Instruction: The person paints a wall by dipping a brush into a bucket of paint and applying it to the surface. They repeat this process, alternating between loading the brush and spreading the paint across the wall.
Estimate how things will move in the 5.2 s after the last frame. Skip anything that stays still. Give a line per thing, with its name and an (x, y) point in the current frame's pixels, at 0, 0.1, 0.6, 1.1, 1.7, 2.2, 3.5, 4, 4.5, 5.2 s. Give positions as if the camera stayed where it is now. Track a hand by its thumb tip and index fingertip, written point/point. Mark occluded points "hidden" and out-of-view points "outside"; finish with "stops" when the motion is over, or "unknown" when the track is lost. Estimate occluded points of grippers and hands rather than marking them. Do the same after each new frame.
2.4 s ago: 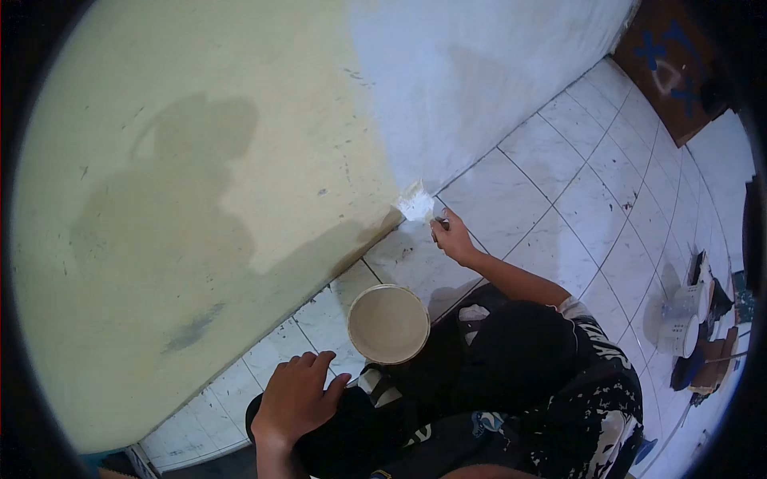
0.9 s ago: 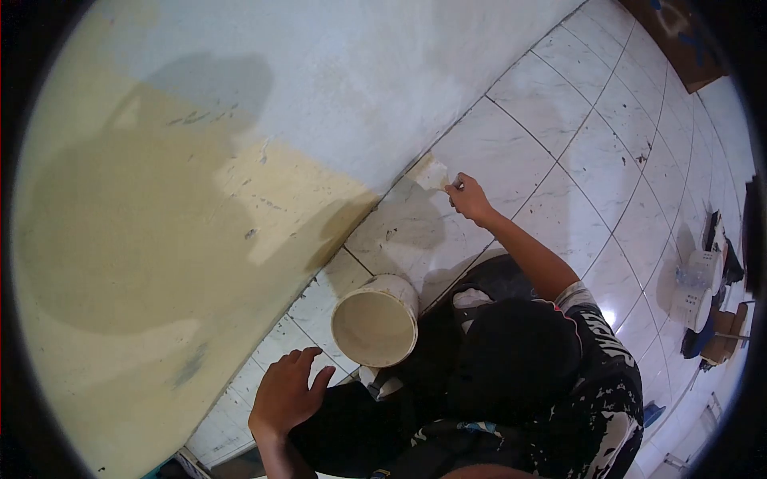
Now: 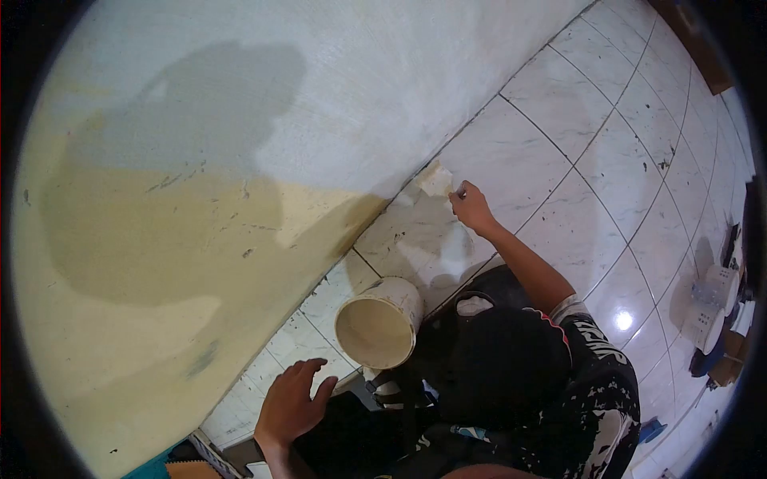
wide white paintbrush: (441, 184) (435, 181) (463, 164) (453, 121) (453, 184) (352, 331) (363, 326) (365, 325) (361, 328) (390, 336)
left hand: (332, 381)/(321, 365) (329, 390)/(319, 376) (319, 388)/(311, 377) (318, 394)/(310, 384) (309, 407)/(301, 393) (289, 435)/(282, 414) (287, 452)/(274, 431) (286, 449)/(276, 431) (286, 448)/(275, 428) (286, 434)/(277, 415)
right hand: (449, 194)/(457, 199) (445, 191)/(453, 196) (472, 174)/(478, 180) (479, 136)/(487, 145) (471, 191)/(479, 196) (371, 337)/(382, 327) (376, 331)/(378, 325) (377, 330)/(378, 322) (374, 333)/(377, 327) (407, 329)/(410, 330)

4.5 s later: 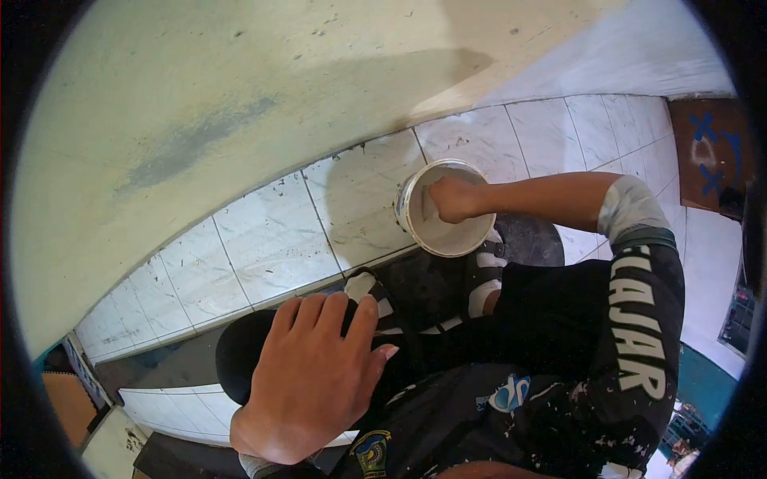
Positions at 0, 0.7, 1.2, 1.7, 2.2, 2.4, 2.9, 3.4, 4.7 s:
wide white paintbrush: (429, 202) (500, 207) (514, 177) (495, 139) (481, 131) (480, 129) (485, 129) (486, 134) (484, 135)
left hand: (383, 352)/(367, 303) (406, 311)/(389, 268) (410, 270)/(387, 237) (394, 259)/(373, 231) (393, 252)/(368, 229) (391, 253)/(366, 230) stops
right hand: (450, 210)/(451, 206) (531, 202)/(525, 206) (545, 188)/(530, 195) (504, 154)/(502, 158) (487, 145)/(486, 149) (486, 142)/(486, 146) (494, 147)/(493, 152) (492, 153)/(494, 152) (488, 156)/(486, 158)

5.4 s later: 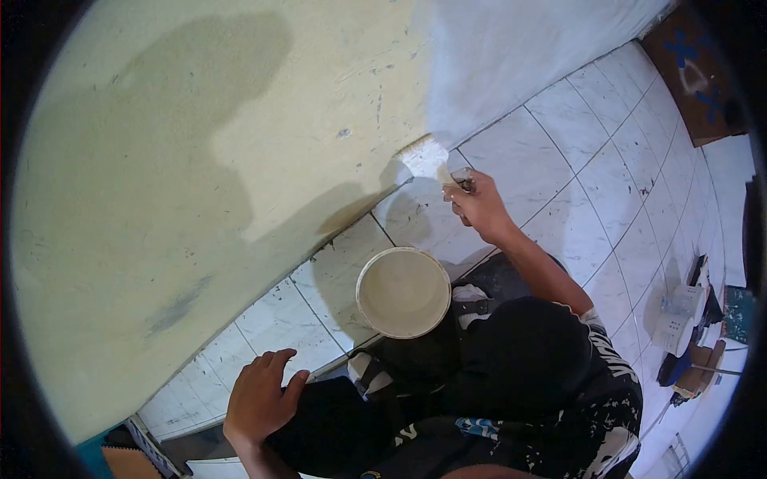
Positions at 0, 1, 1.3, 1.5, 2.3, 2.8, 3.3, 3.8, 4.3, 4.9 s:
wide white paintbrush: (433, 164) (435, 187) (452, 183) (457, 182) (437, 197) (437, 200) (428, 204) stops
left hand: (302, 375)/(291, 355) (343, 328)/(340, 318) (397, 216)/(403, 210) (399, 207)/(404, 193) (274, 333)/(281, 335) (245, 358)/(249, 375) (226, 402)/(216, 389) (240, 369)/(231, 339) (259, 418)/(251, 408) (214, 397)/(205, 377)
right hand: (446, 191)/(447, 193) (450, 203)/(450, 209) (464, 200)/(464, 206) (470, 200)/(471, 206) (455, 213)/(459, 219) (454, 215)/(456, 219) (445, 220)/(447, 224) stops

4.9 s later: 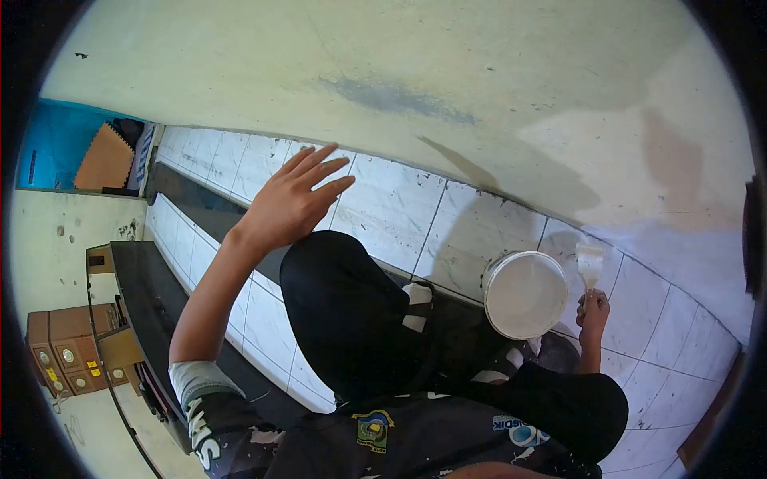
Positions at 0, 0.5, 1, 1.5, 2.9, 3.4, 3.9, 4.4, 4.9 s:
wide white paintbrush: (590, 267) (589, 270) (589, 272) (601, 261) (599, 265) (600, 256) (637, 269) (608, 261) (696, 271)
left hand: (329, 199)/(348, 177) (278, 239)/(275, 231) (275, 222)/(300, 217) (435, 313)/(432, 269) (494, 326)/(499, 285) (494, 321)/(499, 283) (495, 318)/(500, 279) (497, 320)/(498, 280) (481, 335)/(486, 291)
right hand: (590, 290)/(587, 294) (591, 291)/(588, 296) (588, 294)/(585, 300) (597, 275)/(593, 280) (594, 277)/(590, 281) (596, 268)/(592, 273) (628, 294)/(623, 298) (604, 273)/(600, 278) (689, 305)/(681, 310)

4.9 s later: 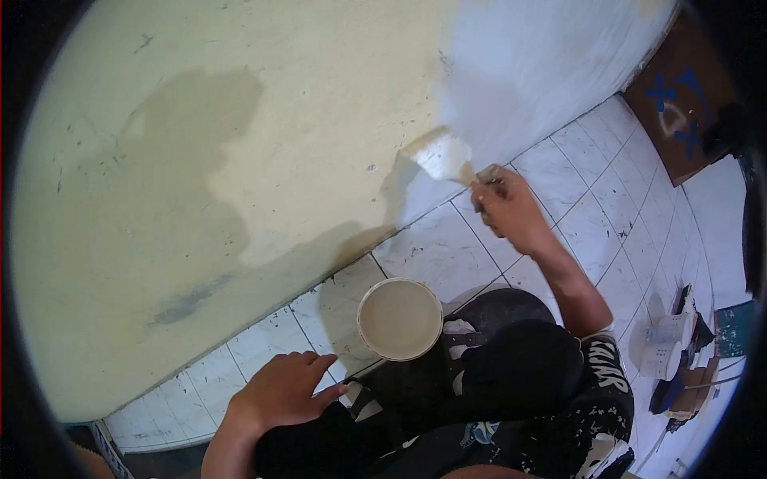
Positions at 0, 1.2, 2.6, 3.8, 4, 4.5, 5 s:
wide white paintbrush: (448, 162) (433, 132) outside outside (438, 81) (428, 167) (438, 32)
left hand: (345, 390)/(329, 361) (349, 419)/(338, 389) (345, 425)/(349, 390) (346, 421)/(341, 388) (342, 421)/(338, 387) (340, 422)/(333, 395) (338, 422)/(330, 397)
right hand: (474, 184)/(476, 193) (466, 157)/(465, 164) outside/(564, 19) outside/(550, 19) (469, 120)/(466, 128) (447, 182)/(451, 192) (480, 91)/(475, 101)

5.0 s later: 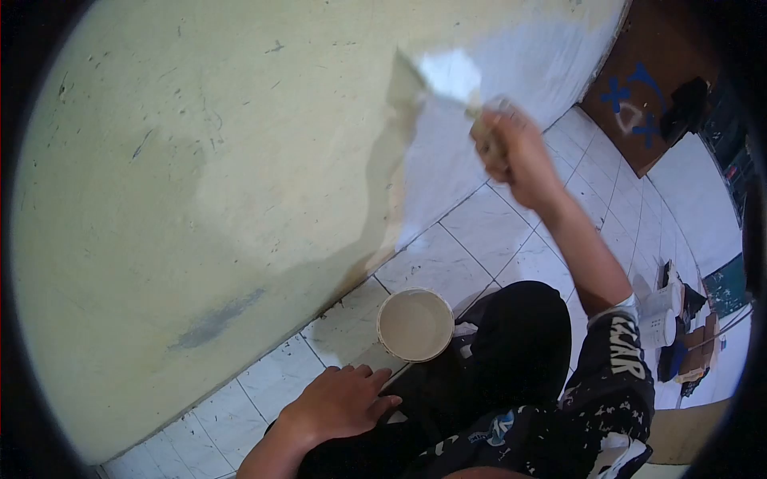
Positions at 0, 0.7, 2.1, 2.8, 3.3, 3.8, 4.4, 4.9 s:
wide white paintbrush: (457, 81) (422, 237) (451, 212) (447, 199) (416, 325) (404, 325) (402, 325) (409, 334)
left hand: (398, 398)/(381, 383) (407, 402)/(387, 385) (397, 375)/(379, 356) (396, 368)/(382, 350) (391, 385)/(378, 367) unknown
right hand: (484, 118)/(480, 124) (431, 242)/(434, 245) (460, 221)/(462, 226) (479, 187)/(468, 175) (440, 321)/(423, 317) (423, 327)/(406, 319) (424, 326)/(406, 319) (426, 329)/(416, 325)

